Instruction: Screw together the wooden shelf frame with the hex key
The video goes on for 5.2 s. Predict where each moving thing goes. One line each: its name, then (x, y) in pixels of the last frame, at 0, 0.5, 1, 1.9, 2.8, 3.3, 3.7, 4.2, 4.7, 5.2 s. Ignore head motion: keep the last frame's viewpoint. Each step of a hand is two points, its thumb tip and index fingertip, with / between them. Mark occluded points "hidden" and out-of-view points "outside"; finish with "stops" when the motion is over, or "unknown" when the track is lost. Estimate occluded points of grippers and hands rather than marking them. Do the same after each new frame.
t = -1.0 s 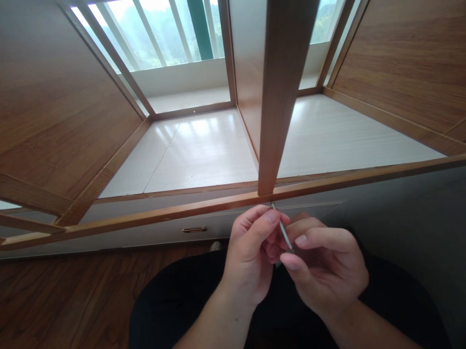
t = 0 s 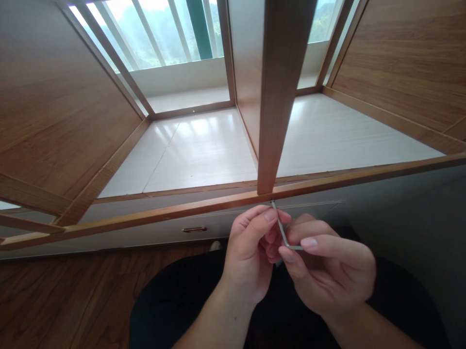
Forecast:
left hand: (277, 207)/(288, 220) (277, 207)/(287, 221) (278, 207)/(286, 224) (278, 208)/(288, 224) (277, 208)/(289, 222) (276, 207)/(288, 220) (276, 207)/(286, 222) (278, 207)/(285, 225) (277, 208)/(286, 225) (279, 207)/(283, 231)
right hand: (282, 252)/(301, 246) (284, 251)/(307, 244) (279, 251)/(295, 247) (281, 253)/(306, 241) (282, 252)/(312, 241) (281, 252)/(310, 239) (281, 250)/(309, 242) (278, 249)/(290, 249) (278, 251)/(291, 245) (280, 252)/(299, 243)

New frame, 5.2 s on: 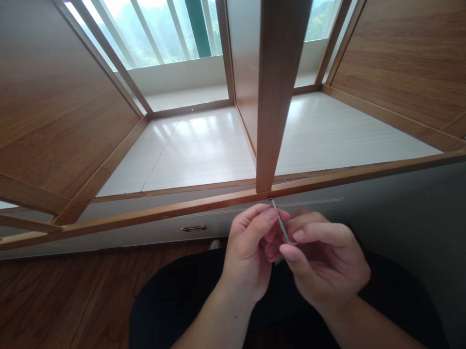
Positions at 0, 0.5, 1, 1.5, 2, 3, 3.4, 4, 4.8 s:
left hand: (277, 205)/(282, 229) (276, 206)/(284, 221) (276, 206)/(285, 222) (279, 206)/(287, 219) (271, 203)/(280, 216) (275, 205)/(279, 227) (276, 205)/(277, 232) (275, 203)/(276, 228) (273, 202)/(278, 221)
right hand: (278, 250)/(297, 241) (277, 246)/(295, 241) (276, 245)/(292, 241) (275, 242)/(282, 245) (272, 241)/(280, 237) (279, 245)/(299, 235) (280, 243)/(305, 236) (282, 241)/(306, 235) (273, 245)/(288, 243)

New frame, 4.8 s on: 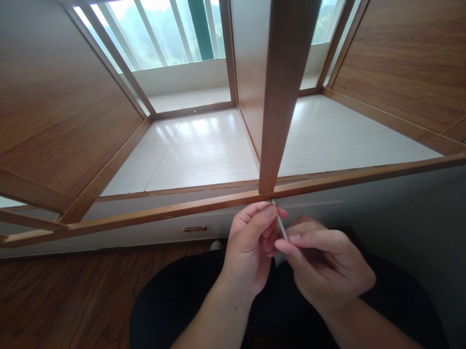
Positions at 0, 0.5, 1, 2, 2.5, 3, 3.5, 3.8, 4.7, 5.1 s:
left hand: (275, 203)/(280, 222) (278, 203)/(283, 222) (276, 206)/(274, 230) (276, 203)/(280, 225) (276, 202)/(279, 225) (277, 202)/(283, 218) (276, 204)/(278, 228) (273, 202)/(280, 222) (274, 201)/(282, 221) (277, 204)/(287, 217)
right hand: (275, 246)/(290, 243) (276, 247)/(297, 237) (275, 251)/(299, 236) (275, 247)/(294, 243) (275, 245)/(287, 246) (279, 242)/(277, 250) (273, 250)/(287, 239) (273, 246)/(293, 238) (276, 244)/(283, 249) (282, 242)/(272, 243)

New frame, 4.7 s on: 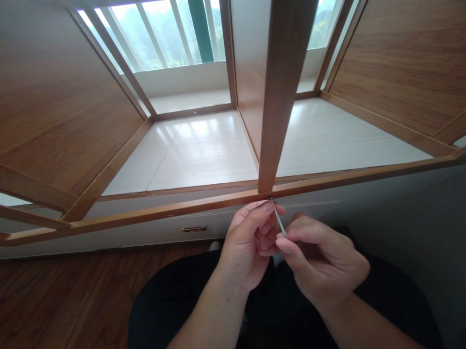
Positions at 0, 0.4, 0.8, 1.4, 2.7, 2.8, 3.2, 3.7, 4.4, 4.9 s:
left hand: (273, 200)/(281, 220) (275, 203)/(285, 215) (278, 204)/(285, 214) (276, 202)/(283, 213) (279, 203)/(284, 214) (278, 202)/(282, 214) (274, 204)/(281, 212) (272, 202)/(277, 210) (273, 203)/(277, 211) (277, 202)/(275, 215)
right hand: (275, 242)/(281, 246) (281, 240)/(271, 240) (280, 241)/(285, 231) (272, 248)/(283, 225) (286, 234)/(285, 230) (285, 242)/(288, 229) (279, 250)/(286, 232) (275, 253)/(253, 243) (290, 249)/(282, 238) (283, 240)/(281, 239)

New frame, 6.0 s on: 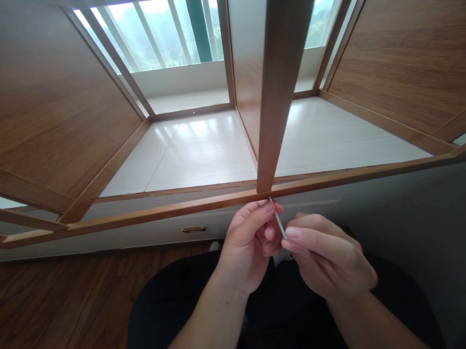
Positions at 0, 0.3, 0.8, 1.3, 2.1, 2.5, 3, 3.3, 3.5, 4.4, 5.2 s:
right hand: (283, 242)/(294, 230) (283, 241)/(290, 229) (278, 238)/(282, 245) (281, 241)/(297, 230) (280, 237)/(293, 234) (277, 238)/(287, 241) (276, 242)/(283, 244) (280, 241)/(299, 229) (282, 239)/(302, 225) (279, 237)/(286, 241) (279, 247)/(294, 234)

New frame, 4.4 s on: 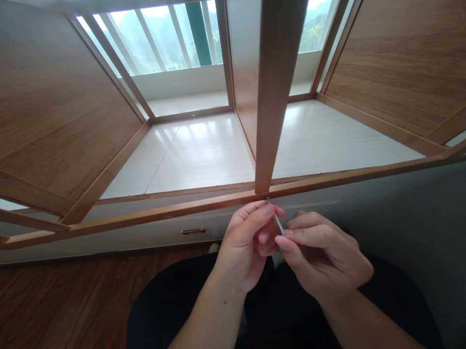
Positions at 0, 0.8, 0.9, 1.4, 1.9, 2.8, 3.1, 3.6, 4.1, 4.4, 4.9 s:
left hand: (276, 202)/(283, 217) (273, 204)/(284, 220) (274, 204)/(285, 219) (273, 202)/(282, 214) (274, 202)/(283, 215) (280, 209)/(289, 222) (278, 206)/(288, 221) (276, 204)/(286, 219) (278, 204)/(284, 220) (278, 204)/(283, 221) (280, 207)/(291, 227)
right hand: (277, 238)/(284, 242) (278, 248)/(292, 235) (278, 247)/(296, 232) (279, 242)/(297, 228) (279, 241)/(290, 236) (275, 248)/(290, 234) (277, 243)/(296, 227) (279, 242)/(300, 230) (277, 242)/(277, 242) (276, 241)/(276, 244) (276, 247)/(295, 229)

